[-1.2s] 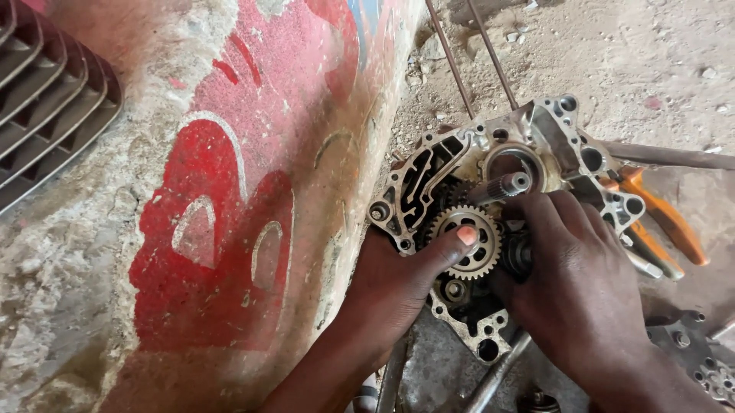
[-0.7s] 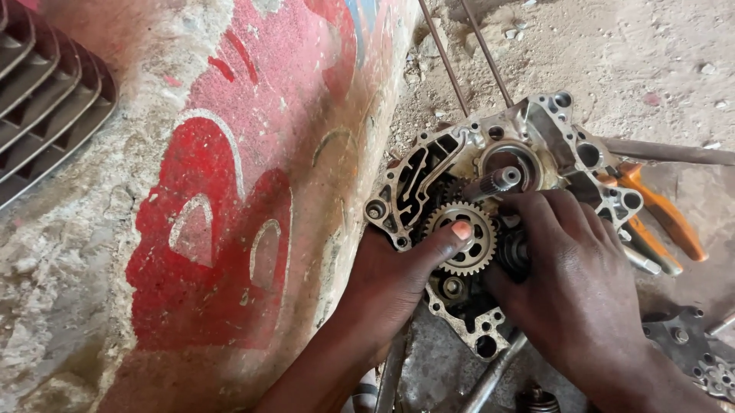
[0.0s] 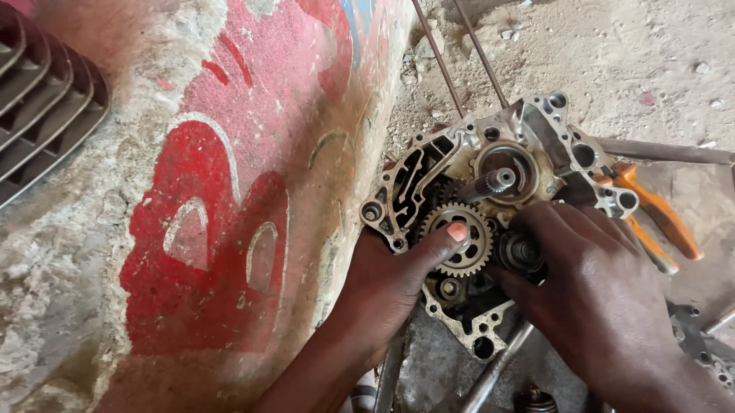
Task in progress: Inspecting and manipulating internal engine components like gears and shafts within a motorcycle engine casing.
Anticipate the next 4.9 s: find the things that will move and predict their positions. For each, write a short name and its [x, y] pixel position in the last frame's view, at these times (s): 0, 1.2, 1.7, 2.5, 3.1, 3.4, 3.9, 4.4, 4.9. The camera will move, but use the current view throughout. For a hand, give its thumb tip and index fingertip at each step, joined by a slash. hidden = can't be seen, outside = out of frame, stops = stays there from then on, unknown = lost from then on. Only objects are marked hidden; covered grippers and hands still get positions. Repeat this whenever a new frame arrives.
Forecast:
left hand: [457, 223]/[413, 188] [455, 226]/[427, 193] [458, 225]/[435, 212] [458, 228]/[435, 192] [458, 228]/[445, 185] [460, 233]/[439, 183] [459, 230]/[441, 207] [456, 229]/[443, 196] [460, 229]/[432, 183]
right hand: [498, 279]/[510, 215] [500, 277]/[523, 206] [505, 280]/[532, 248] [494, 273]/[498, 199] [498, 259]/[483, 210] [503, 262]/[478, 207] [502, 268]/[527, 230] [496, 277]/[505, 216] [502, 267]/[487, 214]

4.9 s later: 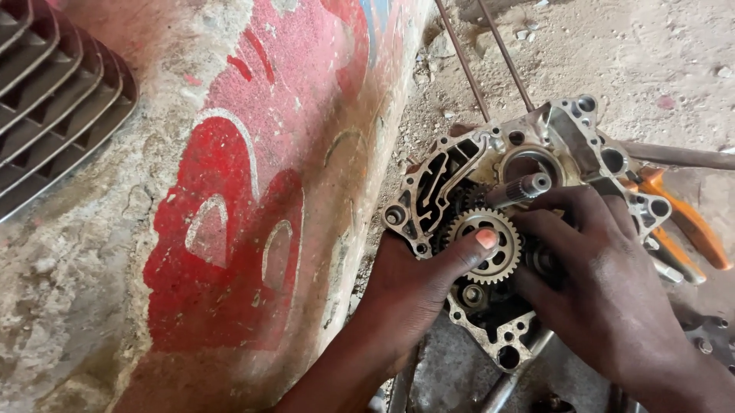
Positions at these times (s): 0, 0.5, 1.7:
left hand: [489, 233]/[456, 184] [487, 232]/[468, 189] [489, 230]/[462, 198]

